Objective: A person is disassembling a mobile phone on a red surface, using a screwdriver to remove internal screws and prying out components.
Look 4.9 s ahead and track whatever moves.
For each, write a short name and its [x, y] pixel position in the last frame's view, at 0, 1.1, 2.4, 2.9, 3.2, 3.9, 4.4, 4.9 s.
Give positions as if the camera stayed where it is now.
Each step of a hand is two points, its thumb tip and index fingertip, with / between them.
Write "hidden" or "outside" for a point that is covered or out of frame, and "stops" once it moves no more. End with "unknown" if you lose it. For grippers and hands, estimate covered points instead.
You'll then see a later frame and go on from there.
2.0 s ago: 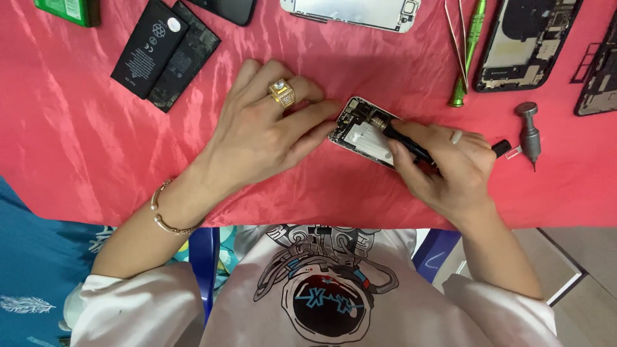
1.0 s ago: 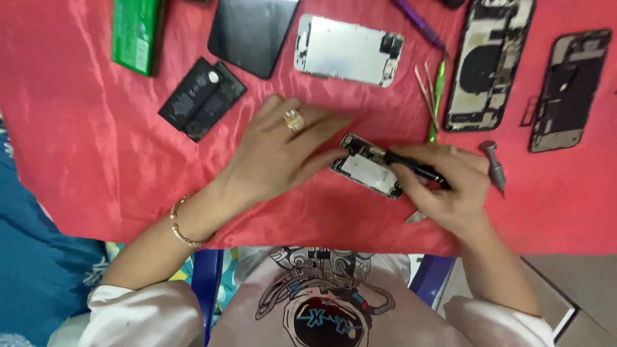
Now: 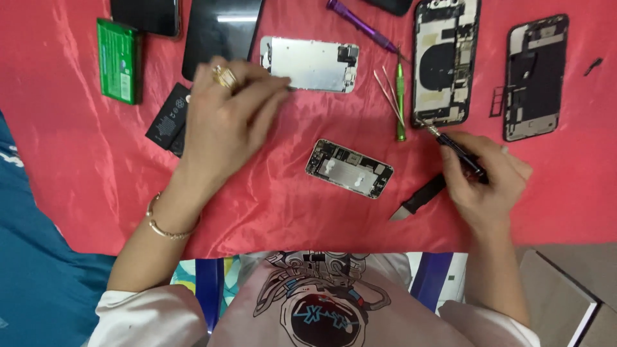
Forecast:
small opened silver phone housing: [349, 170] [345, 167] outside outside outside outside outside [343, 295]
black precision screwdriver: [455, 150] [414, 161] stops
left hand: [289, 90]/[289, 81] [323, 150]/[320, 136] outside outside outside outside outside [309, 338]/[309, 327]
right hand: [445, 144]/[450, 139] [358, 194]/[379, 161] outside outside outside outside outside outside/[383, 323]

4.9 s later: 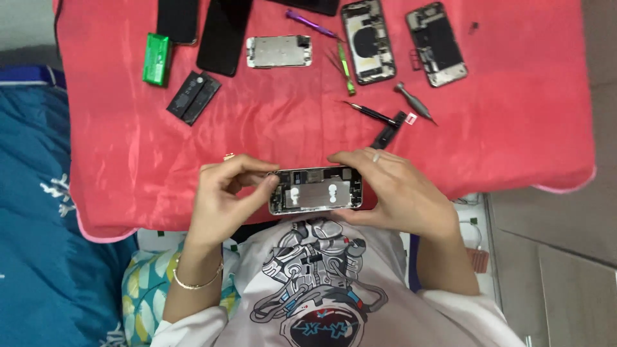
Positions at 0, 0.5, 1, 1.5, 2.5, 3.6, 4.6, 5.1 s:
small opened silver phone housing: [315, 190] [301, 125] [304, 98] [284, 89] [267, 120] [261, 106] [267, 112] [268, 116]
black precision screwdriver: [370, 113] [370, 113] [370, 113] [370, 113] [376, 115] [341, 120] [335, 122] [330, 123]
left hand: [278, 181]/[277, 172] [271, 119]/[273, 110] [272, 96]/[272, 88] [283, 92]/[287, 75] [294, 140]/[295, 130] [292, 114]/[277, 90] [297, 123]/[284, 97] [297, 125]/[287, 102]
right hand: [333, 214]/[334, 159] [321, 152]/[316, 110] [319, 127]/[333, 77] [300, 126]/[316, 82] [359, 99]/[357, 92] [326, 101]/[323, 92] [326, 103]/[319, 94] [325, 106]/[318, 98]

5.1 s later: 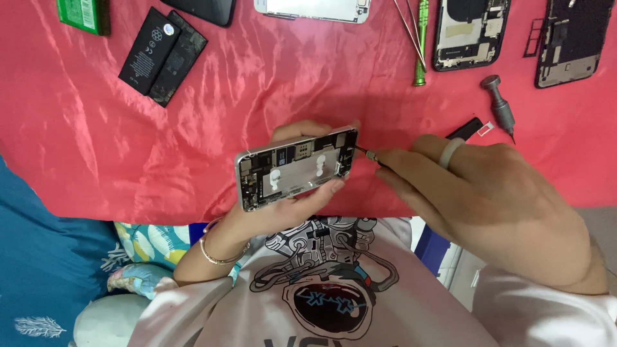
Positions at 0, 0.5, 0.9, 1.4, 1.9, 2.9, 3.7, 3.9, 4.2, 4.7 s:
small opened silver phone housing: [296, 168] [297, 161] [302, 156] [301, 150] [301, 147] [304, 144] [297, 109] [290, 109] stops
black precision screwdriver: [384, 163] [386, 154] [399, 152] [399, 143] [398, 137] [399, 142] [385, 160] [375, 168] [367, 177] [372, 181]
left hand: [338, 179]/[326, 135] [338, 171]/[327, 131] [338, 165]/[326, 120] [337, 158]/[326, 113] [337, 154]/[326, 111] [339, 153]/[329, 108] [301, 122]/[263, 80] [303, 151]/[313, 132] [322, 165]/[328, 155] [325, 167]/[329, 161]
right hand: [393, 175]/[384, 154] [406, 177]/[383, 153] [390, 169]/[391, 139] [388, 159]/[388, 128] [388, 157]/[389, 125] [394, 151]/[396, 134] [394, 171]/[397, 163] [386, 179]/[389, 169] [380, 184]/[384, 176] [380, 189]/[389, 178]

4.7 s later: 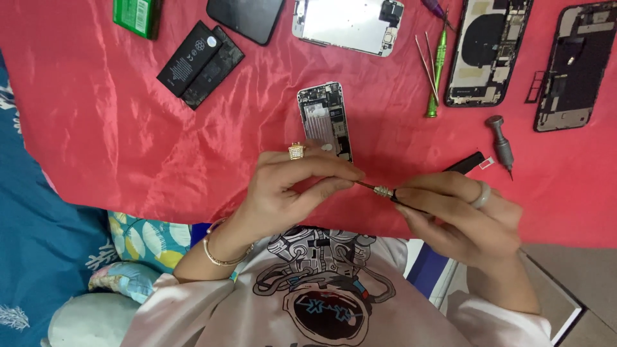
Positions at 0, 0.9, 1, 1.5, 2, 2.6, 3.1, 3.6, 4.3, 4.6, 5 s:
small opened silver phone housing: [325, 126] [316, 124] [316, 121] [312, 113] [321, 122] [334, 146] [356, 146] [360, 139] [355, 148] [351, 155] [349, 155]
black precision screwdriver: [397, 197] [403, 137] [399, 123] [382, 113] [381, 123] [380, 148] [401, 153] [405, 153] [409, 158] [407, 163] [404, 164]
left hand: [350, 180]/[355, 175] [316, 119]/[311, 96] [314, 115]/[311, 91] [304, 100]/[304, 85] [309, 107]/[301, 85] [319, 126]/[315, 110] [347, 133]/[351, 106] [356, 145]/[355, 95] [336, 151]/[350, 103] [329, 154]/[352, 108] [329, 155]/[353, 112]
right hand: [397, 206]/[406, 196] [386, 137]/[389, 132] [383, 125]/[384, 119] [369, 114]/[372, 105] [366, 124]/[370, 114] [368, 145]/[374, 138] [388, 149]/[394, 140] [389, 149]/[398, 141] [395, 152]/[401, 146] [396, 157]/[397, 152] [395, 159]/[395, 153]

